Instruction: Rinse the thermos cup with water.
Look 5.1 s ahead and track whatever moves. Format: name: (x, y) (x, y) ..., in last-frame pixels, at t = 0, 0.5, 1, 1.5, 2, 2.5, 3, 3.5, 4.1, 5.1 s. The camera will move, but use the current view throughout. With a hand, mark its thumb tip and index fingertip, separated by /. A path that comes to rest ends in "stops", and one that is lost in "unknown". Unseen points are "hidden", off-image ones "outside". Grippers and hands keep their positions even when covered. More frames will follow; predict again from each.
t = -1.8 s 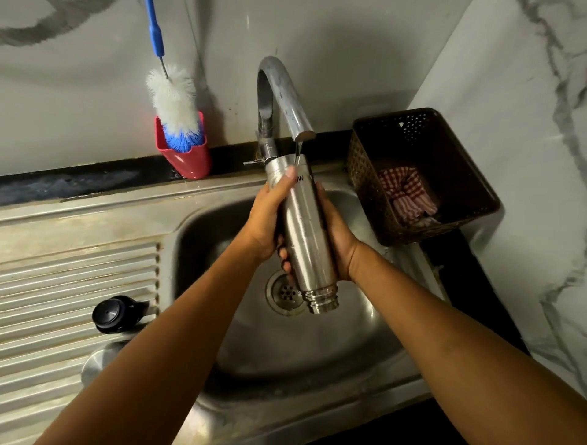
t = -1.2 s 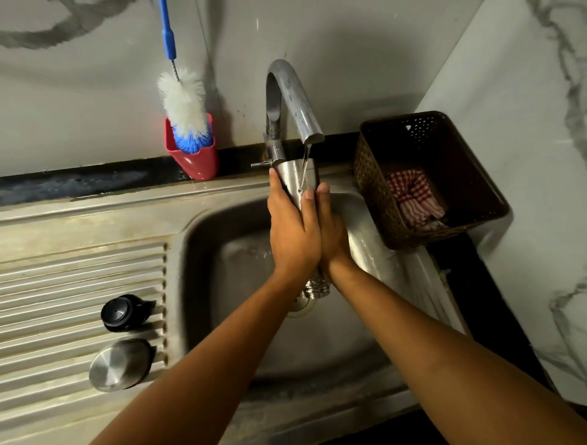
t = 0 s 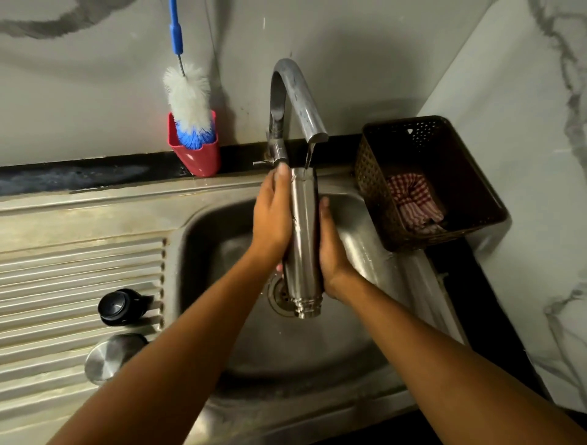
stainless steel thermos: (303, 239) (302, 215) (311, 234) (306, 241) (294, 205) (309, 235) (301, 235) (313, 242) (308, 234) (308, 236)
left hand: (285, 167)/(296, 173) (299, 198)/(289, 192) (297, 146)/(299, 158) (247, 197)/(261, 209) (264, 223)/(279, 233) (314, 182)/(309, 182) (303, 157)/(298, 163) (317, 157)/(325, 159) (310, 158)/(312, 163) (308, 153)/(313, 159)
right hand: (322, 201)/(286, 217) (321, 184)/(294, 198) (321, 183)/(276, 219) (307, 215)/(294, 222) (311, 175)/(308, 179) (321, 187)/(291, 200) (314, 185)/(291, 202) (322, 171)/(276, 219) (294, 201)/(285, 212) (301, 233)/(278, 247)

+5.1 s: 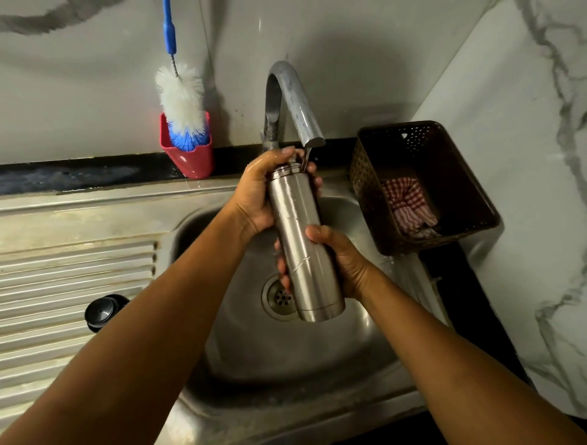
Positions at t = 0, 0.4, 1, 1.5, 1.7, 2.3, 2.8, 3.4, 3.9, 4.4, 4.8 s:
stainless steel thermos: (304, 240) (303, 225) (303, 232) (299, 248) (293, 252) (287, 234) (287, 233) (288, 233) (295, 230) (299, 246) (307, 246)
left hand: (304, 157)/(308, 163) (306, 183)/(292, 176) (321, 173)/(314, 165) (309, 186)/(304, 178) (290, 154)/(302, 181) (251, 173)/(294, 188) (247, 173)/(294, 186) (252, 173)/(295, 186) (247, 170)/(286, 184) (245, 172)/(268, 186) (241, 166)/(264, 180)
right hand: (296, 237)/(273, 251) (279, 254)/(302, 235) (275, 242)/(289, 216) (275, 248)/(281, 227) (273, 247)/(275, 230) (265, 243)/(288, 206) (264, 244)/(286, 207) (267, 244)/(291, 205) (275, 244)/(298, 209) (283, 259)/(303, 228) (294, 258)/(311, 230)

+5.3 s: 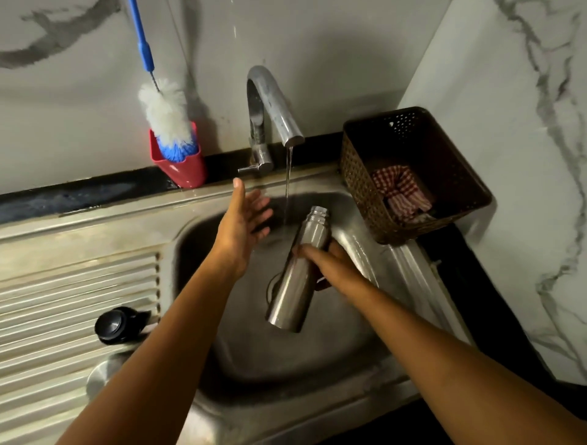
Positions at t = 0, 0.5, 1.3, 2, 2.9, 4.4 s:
stainless steel thermos: (299, 271) (322, 264) (329, 254) (328, 236) (261, 253) (44, 246)
left hand: (240, 183)/(261, 192) (283, 224)/(303, 243) (246, 189)/(240, 181) (259, 211)/(255, 188) (266, 289)/(255, 214) outside/(22, 227)
right hand: (293, 251)/(305, 246) (319, 228)/(292, 250) (324, 244)/(304, 260) (324, 233)/(303, 251) (241, 278)/(270, 220) (11, 289)/(62, 215)

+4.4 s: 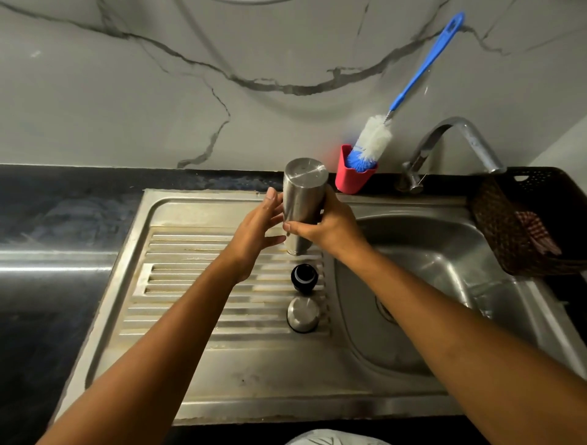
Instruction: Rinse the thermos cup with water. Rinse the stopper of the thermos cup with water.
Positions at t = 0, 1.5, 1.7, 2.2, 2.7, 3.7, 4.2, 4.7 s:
black thermos stopper: (305, 277) (312, 274) (358, 259) (445, 229) (435, 227) (438, 221) stops
chrome faucet lever: (414, 180) (414, 180) (414, 180) (431, 183) (412, 185) (421, 183) stops
left hand: (276, 187)/(292, 190) (300, 242)/(307, 261) (352, 232)/(358, 245) (432, 190)/(429, 182) (401, 185)/(407, 184) (436, 199)/(453, 229) (443, 195)/(441, 206) (452, 205)/(446, 211)
right hand: (282, 227)/(308, 189) (312, 275)/(313, 262) (363, 254)/(366, 250) (449, 222)/(451, 218) (438, 222)/(439, 216) (455, 201)/(449, 207) (454, 194)/(442, 204) (446, 204)/(431, 211)

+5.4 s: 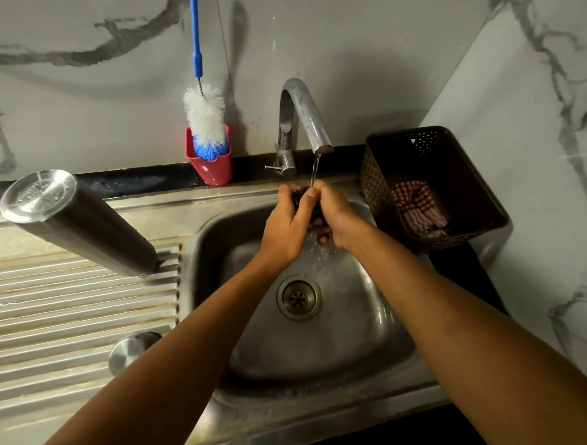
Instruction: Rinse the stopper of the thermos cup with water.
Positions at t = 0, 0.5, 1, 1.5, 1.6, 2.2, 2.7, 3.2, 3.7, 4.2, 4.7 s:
left hand: (310, 191)/(309, 197) (291, 186)/(320, 213) (300, 196)/(324, 215) (295, 185)/(324, 211) (300, 181)/(322, 208) (331, 193)/(331, 178) (292, 186)/(303, 186) (282, 181)/(311, 198) (292, 183)/(319, 196) (296, 193)/(322, 202) (294, 183)/(306, 188)
right hand: (313, 188)/(301, 203) (299, 194)/(306, 194) (302, 195)/(308, 199) (319, 182)/(314, 192) (330, 180)/(319, 191) (325, 183)/(296, 203) (296, 198)/(300, 192) (298, 201)/(303, 187) (303, 186)/(309, 183) (303, 184)/(313, 189) (309, 201)/(312, 180)

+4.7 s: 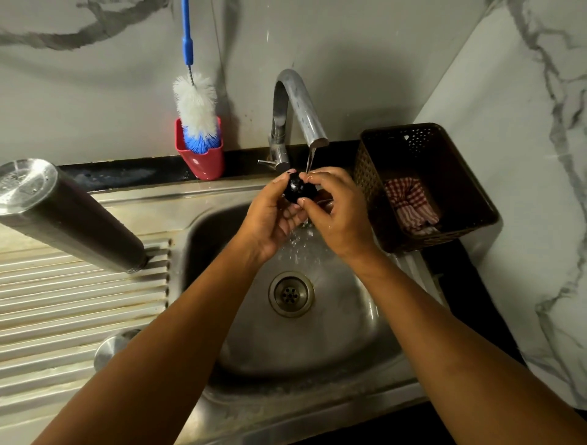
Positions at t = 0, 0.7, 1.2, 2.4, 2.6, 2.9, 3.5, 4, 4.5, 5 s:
black thermos stopper: (300, 188) (305, 196) (296, 198) (299, 200) (299, 202) (314, 201) (308, 198) (313, 197) (311, 197) (308, 192)
left hand: (288, 178)/(300, 183) (309, 177)/(306, 180) (299, 164)/(306, 169) (278, 183)/(302, 189) (289, 190)/(306, 190) (307, 184)/(323, 178) (305, 202)/(300, 179) (299, 195)/(297, 188) (296, 196)/(294, 187) (292, 193)/(292, 181)
right hand: (303, 196)/(307, 175) (314, 163)/(293, 194) (299, 179)/(289, 173) (298, 216)/(286, 191) (286, 208)/(287, 187) (325, 163)/(304, 184) (319, 182)/(300, 194) (318, 180)/(316, 182) (314, 181)/(313, 180) (307, 194)/(310, 179)

